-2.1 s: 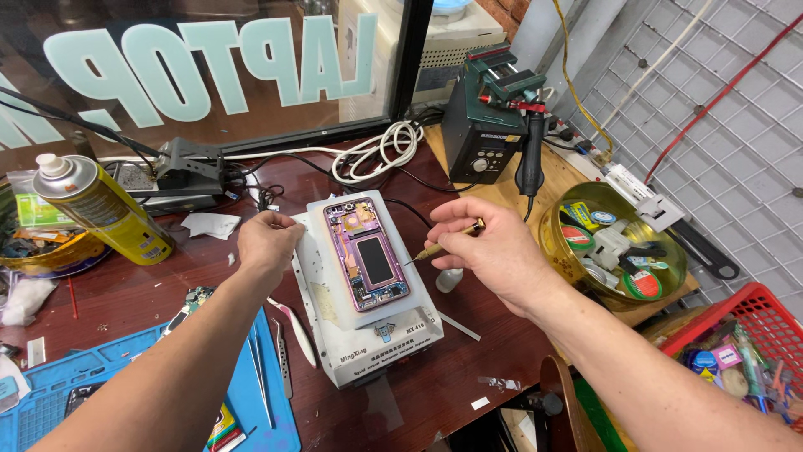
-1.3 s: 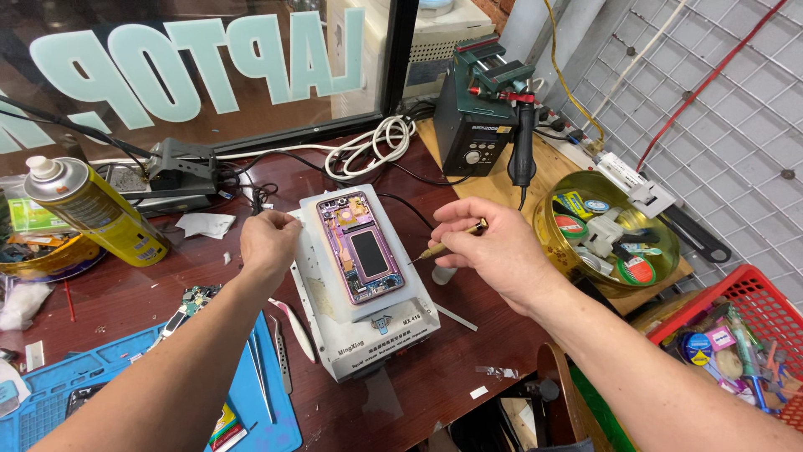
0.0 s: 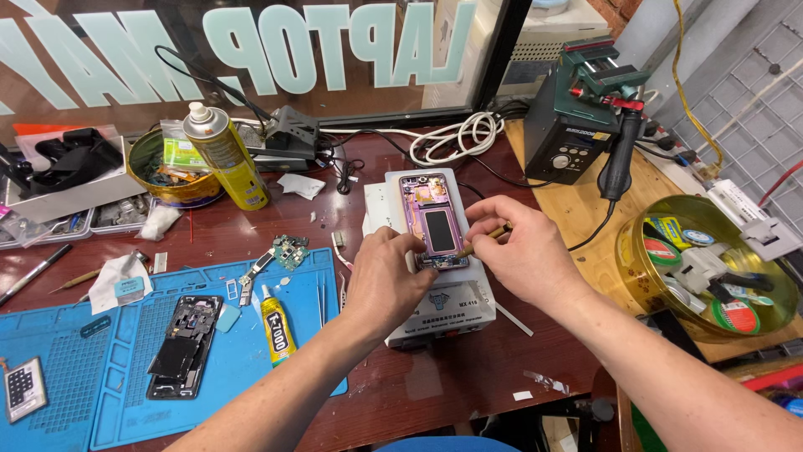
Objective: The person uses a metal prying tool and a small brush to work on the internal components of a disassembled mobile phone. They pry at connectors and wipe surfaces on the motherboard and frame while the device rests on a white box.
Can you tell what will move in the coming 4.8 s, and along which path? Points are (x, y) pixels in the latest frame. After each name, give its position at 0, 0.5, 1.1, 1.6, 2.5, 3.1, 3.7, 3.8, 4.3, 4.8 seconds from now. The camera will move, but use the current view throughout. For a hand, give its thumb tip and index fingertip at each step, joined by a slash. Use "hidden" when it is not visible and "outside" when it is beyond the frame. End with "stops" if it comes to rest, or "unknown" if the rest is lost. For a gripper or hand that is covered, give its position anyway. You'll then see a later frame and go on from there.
brass precision screwdriver: (483, 241) (488, 242) (483, 239) hidden hidden hidden (457, 255) (459, 252) (468, 238) (477, 224)
left hand: (433, 273)/(422, 251) (433, 273)/(423, 256) (433, 275)/(426, 260) (439, 275)/(438, 262) stops
right hand: (476, 237)/(471, 215) (478, 239)/(472, 218) (469, 243)/(461, 221) (450, 241)/(455, 231) (447, 238)/(435, 226) (448, 244)/(433, 224) (455, 238)/(445, 223) (457, 241)/(447, 227) (461, 238)/(454, 225) (465, 228)/(457, 209)

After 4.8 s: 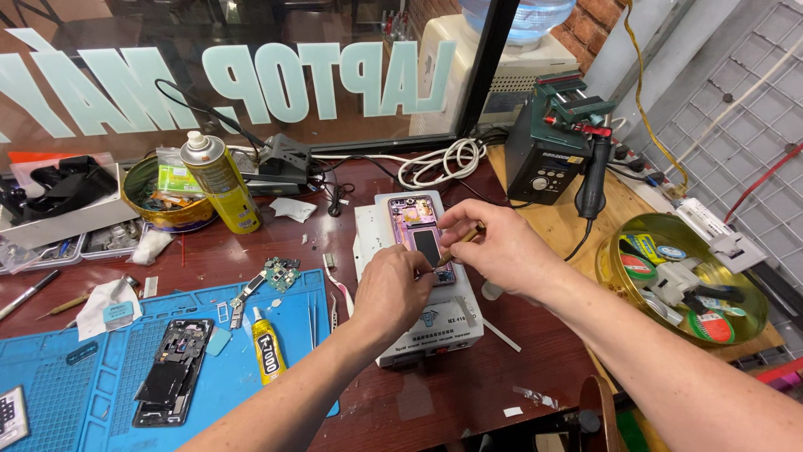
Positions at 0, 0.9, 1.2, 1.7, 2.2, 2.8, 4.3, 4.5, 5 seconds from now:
brass precision screwdriver: (462, 241) (504, 244) (493, 238) (461, 257) (464, 259) (467, 259) hidden hidden hidden
left hand: (430, 279)/(426, 274) (365, 222)/(367, 217) (361, 219)/(359, 214) (412, 282)/(410, 263) (416, 291)/(410, 276) (417, 290)/(411, 278) (418, 287)/(416, 280) (417, 288)/(419, 282) (409, 291)/(408, 284)
right hand: (451, 246)/(442, 228) (498, 238)/(495, 225) (485, 235)/(482, 219) (445, 256)/(443, 240) (447, 259)/(445, 244) (449, 259)/(444, 242) (424, 266)/(415, 254) (418, 266)/(403, 259) (417, 258)/(396, 247)

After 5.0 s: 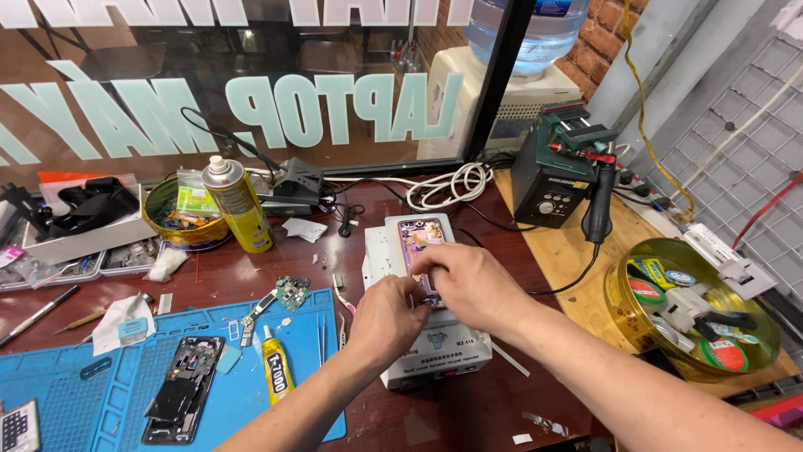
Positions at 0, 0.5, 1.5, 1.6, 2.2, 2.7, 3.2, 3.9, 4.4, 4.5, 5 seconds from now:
brass precision screwdriver: hidden hidden (460, 259) (476, 252) (503, 259) (530, 263) (537, 335) (544, 342) (550, 349) stops
curved metal tweezers: (341, 329) (341, 329) (341, 329) (341, 329) (341, 329) (341, 329) (341, 329) (341, 329) (341, 329) (341, 329) (381, 304)
left hand: (423, 309)/(421, 302) (427, 309)/(426, 298) (422, 290)/(421, 286) (397, 270)/(396, 268) (372, 236)/(374, 231) (371, 237)/(371, 225) (423, 283)/(422, 268) (294, 318)/(294, 309) (321, 353)/(310, 349) (327, 335)/(315, 334) (341, 327)/(333, 321)
right hand: (431, 276)/(411, 265) (448, 275)/(427, 262) (456, 255)/(444, 239) (468, 249)/(461, 230) (497, 257)/(492, 238) (533, 255)/(534, 258) (547, 339)/(551, 336) (527, 324)/(531, 324) (485, 249)/(492, 253) (488, 251)/(495, 255) (507, 255)/(509, 259)

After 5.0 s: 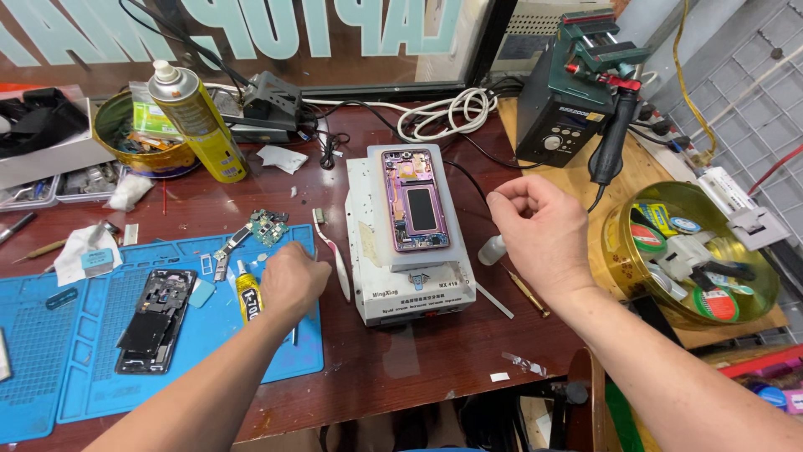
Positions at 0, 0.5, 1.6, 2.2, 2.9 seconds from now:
curved metal tweezers: (354, 252) (401, 215) (473, 248) stops
left hand: (315, 267)/(308, 261) (394, 184)/(377, 180) (409, 250)/(404, 224) (404, 249)/(404, 227) (402, 248)/(403, 229)
right hand: (493, 198)/(495, 203) (410, 207)/(399, 191) (479, 261)/(471, 242) (476, 256)/(470, 246) (472, 263)/(462, 247)

